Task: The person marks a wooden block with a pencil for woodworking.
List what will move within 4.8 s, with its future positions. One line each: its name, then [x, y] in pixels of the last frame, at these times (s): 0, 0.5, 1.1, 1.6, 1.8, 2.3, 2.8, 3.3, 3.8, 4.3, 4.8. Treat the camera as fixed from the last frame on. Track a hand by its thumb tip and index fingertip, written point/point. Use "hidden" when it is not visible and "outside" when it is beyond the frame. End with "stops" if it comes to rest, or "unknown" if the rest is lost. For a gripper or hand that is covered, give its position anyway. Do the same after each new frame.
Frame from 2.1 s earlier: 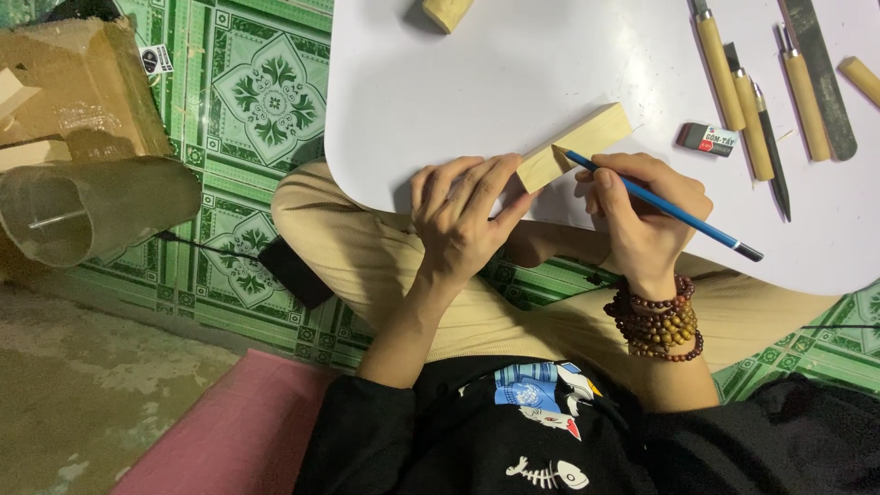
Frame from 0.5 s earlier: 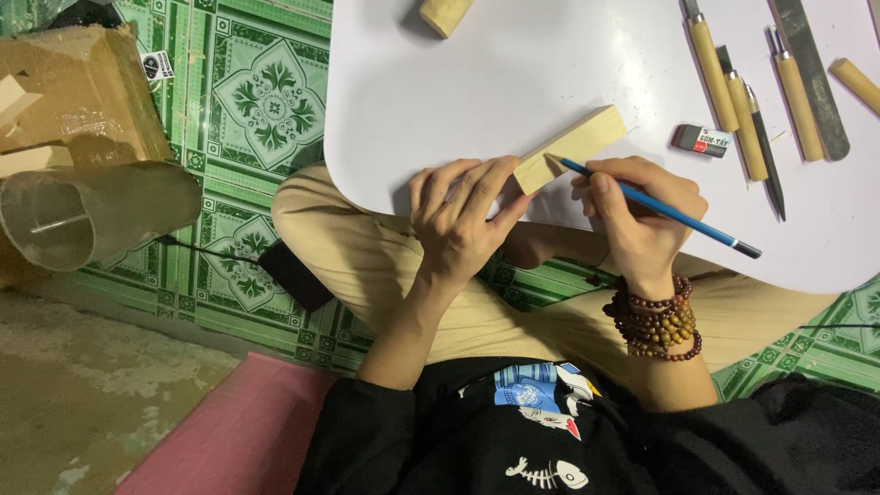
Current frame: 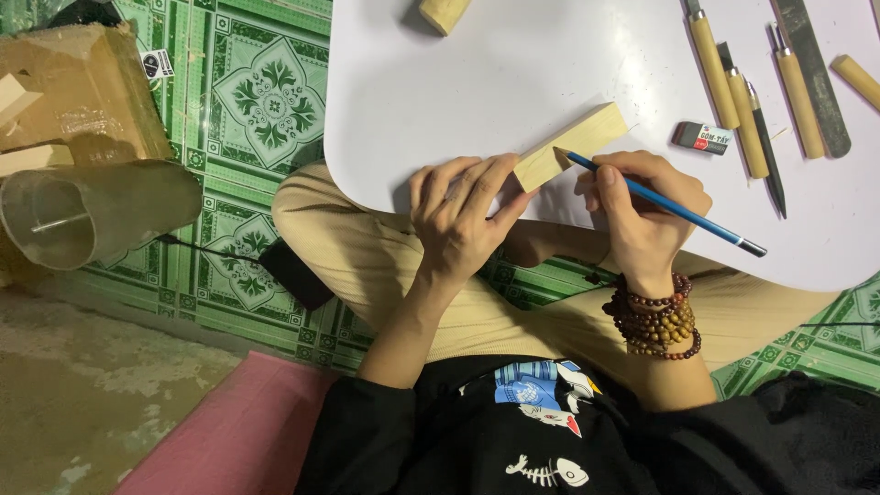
rectangular wooden block: [571, 146] [570, 148] [568, 149] [577, 154] [576, 153] [576, 148] [579, 148] [578, 149] [583, 159] [590, 176] [595, 182]
blue pencil: [660, 201] [664, 203] [663, 207] [690, 190] [685, 204] [593, 222] [592, 237] [578, 247] [651, 228] [677, 217] [643, 236]
black eraser with printed sleeve: [701, 138] [701, 138] [701, 138] [681, 145] [667, 149] [605, 167] [551, 182] [542, 190] [623, 170] [656, 163] [625, 181]
left hand: [530, 191]/[512, 157] [532, 190]/[513, 158] [534, 191]/[512, 162] [555, 196]/[527, 183] [552, 192]/[531, 172] [528, 192]/[527, 171] [533, 196]/[528, 171] [520, 202]/[526, 171] [532, 200]/[543, 167] [546, 210]/[563, 183] [570, 214]/[561, 183]
right hand: [599, 164]/[593, 163] [605, 164]/[598, 164] [611, 163]/[605, 157] [684, 158]/[690, 131] [661, 158]/[671, 141] [571, 184]/[557, 169] [580, 197]/[562, 176] [564, 209]/[553, 188] [630, 181]/[634, 167] [658, 169]/[660, 159] [620, 208]/[621, 192]

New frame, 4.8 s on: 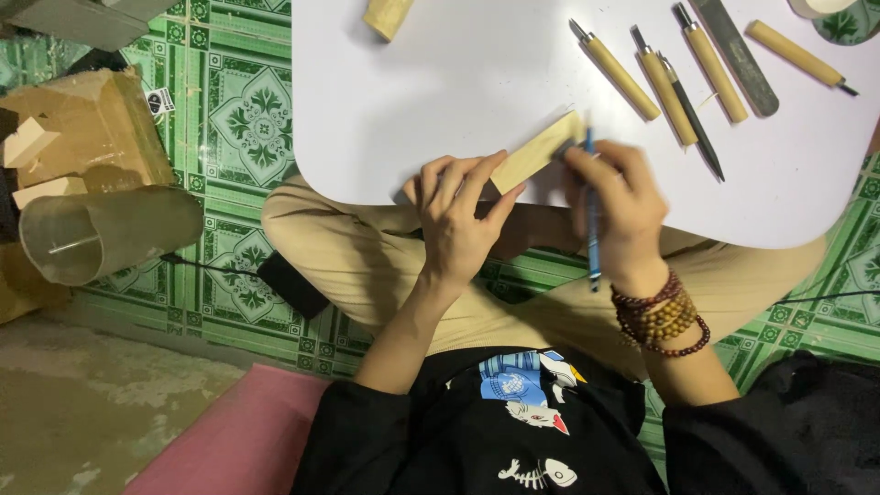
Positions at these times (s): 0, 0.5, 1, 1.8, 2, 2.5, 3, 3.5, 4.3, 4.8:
blue pencil: [591, 201] [603, 177] [577, 208] [541, 216] [526, 229] [528, 228] [526, 246] [538, 241] [586, 177] [631, 161]
black eraser with printed sleeve: [568, 151] [586, 130] [551, 155] [516, 160] [501, 174] hidden hidden hidden [570, 124] hidden
left hand: [520, 186]/[504, 155] [520, 186]/[502, 158] [515, 189]/[501, 158] [502, 180]/[499, 155] [492, 181]/[499, 154] [501, 184]/[497, 157] [503, 185]/[497, 156] [505, 187]/[498, 156] [514, 185]/[496, 158] [520, 188]/[497, 164]
right hand: [569, 178]/[564, 160] [567, 178]/[564, 157] [557, 179]/[548, 154] [533, 183]/[520, 157] [535, 178]/[540, 152] [531, 184]/[520, 158] [525, 200]/[520, 189] [538, 189]/[525, 171] [562, 151]/[561, 127] [633, 128]/[628, 110]

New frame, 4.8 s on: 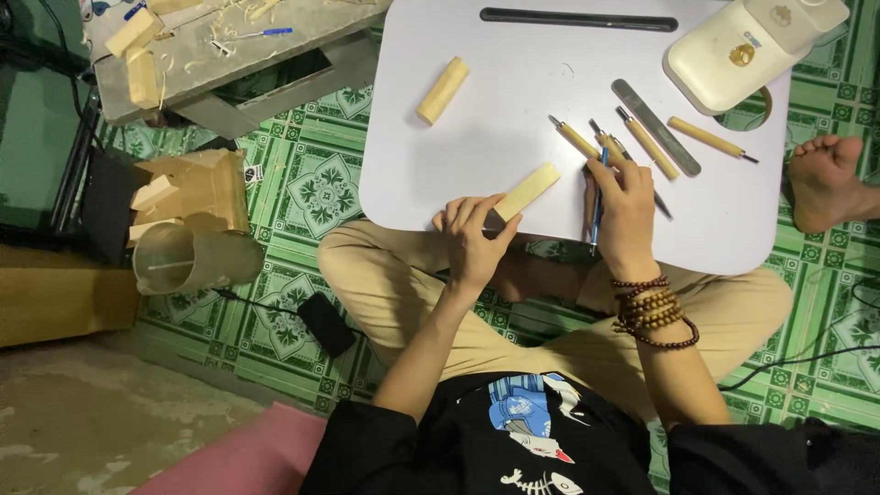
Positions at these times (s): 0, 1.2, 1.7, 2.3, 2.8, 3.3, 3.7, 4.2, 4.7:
rectangular wooden block: [524, 194] [490, 175] [497, 180] [498, 180] [489, 177] [494, 183] stops
blue pencil: [598, 199] [587, 191] [578, 191] [575, 192] [575, 192] [559, 206] [571, 202] [545, 207] [540, 206]
left hand: [519, 217]/[502, 198] [503, 193]/[478, 179] [490, 203]/[466, 181] [489, 203]/[472, 190] [497, 204]/[469, 202] [484, 207]/[468, 194] [481, 204]/[466, 187] stops
right hand: [597, 178]/[591, 165] [592, 177]/[581, 150] [592, 178]/[572, 155] [598, 180]/[577, 158] [599, 180]/[574, 156] [572, 188]/[570, 187] [531, 191]/[523, 192] [505, 198]/[507, 195] [501, 196]/[502, 196]

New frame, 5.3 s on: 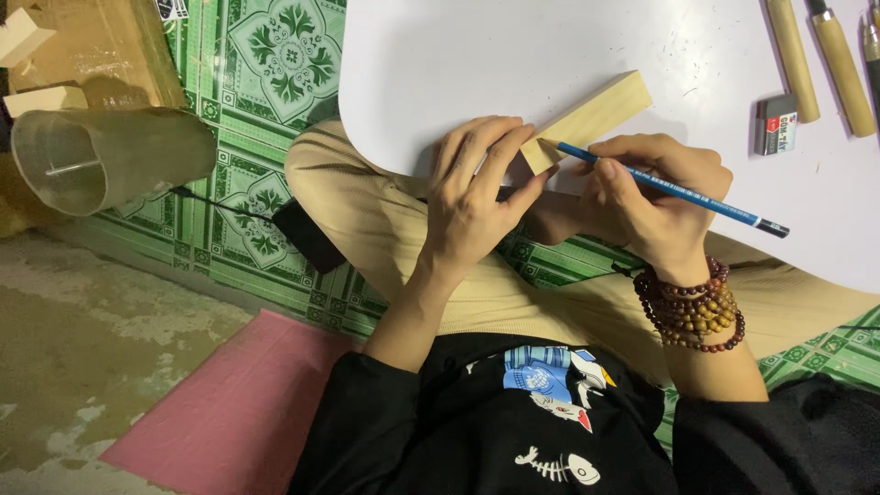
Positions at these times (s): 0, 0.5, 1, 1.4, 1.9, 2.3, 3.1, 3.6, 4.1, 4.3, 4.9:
rectangular wooden block: [586, 122] [586, 122] [585, 122] [585, 121] [583, 123] [585, 121] [567, 106] stops
blue pencil: [665, 187] [661, 188] [661, 192] [660, 193] [661, 184] [662, 187] [677, 217] [666, 230] [684, 224] [684, 221] [670, 228]
left hand: [545, 156]/[529, 127] [542, 157]/[529, 127] [535, 157]/[527, 128] [538, 158]/[528, 128] [541, 155]/[528, 127] [535, 156]/[528, 128] [559, 159]/[522, 161] [585, 160]/[521, 162] [580, 159]/[522, 162] [576, 158]/[521, 163] [583, 159]/[522, 163]
right hand: [598, 156]/[594, 151] [595, 158]/[589, 151] [592, 163]/[586, 161] [591, 167]/[584, 165] [597, 153]/[590, 150] [592, 164]/[584, 162] [619, 178]/[608, 177] [613, 190]/[603, 189] [628, 180]/[616, 182] [635, 177]/[619, 178] [617, 187]/[604, 188]

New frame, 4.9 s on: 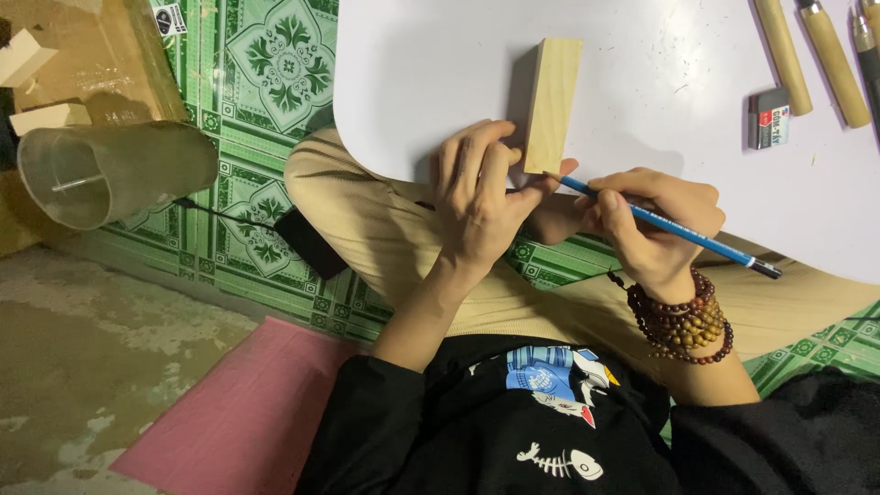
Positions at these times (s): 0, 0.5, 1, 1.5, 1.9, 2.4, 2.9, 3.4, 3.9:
rectangular wooden block: [553, 106] [553, 106] [552, 104] [552, 106] [590, 131] [585, 125] stops
blue pencil: [663, 223] [669, 221] [669, 220] [693, 211] [697, 211] [682, 201] [680, 201] [666, 194] [663, 190]
left hand: [574, 157]/[513, 162] [577, 161]/[514, 158] [575, 161]/[513, 160] [575, 167]/[516, 160] [557, 174]/[537, 132] [536, 166]/[523, 133] [517, 164]/[519, 150] [530, 168]/[516, 145] [530, 166]/[516, 144]
right hand: [607, 184]/[595, 185] [617, 178]/[602, 182] [612, 180]/[600, 183] [632, 180]/[618, 177] [658, 173]/[626, 153] [603, 164]/[598, 160] [605, 169]/[604, 166] [597, 158]/[592, 156] [594, 155]/[593, 151]

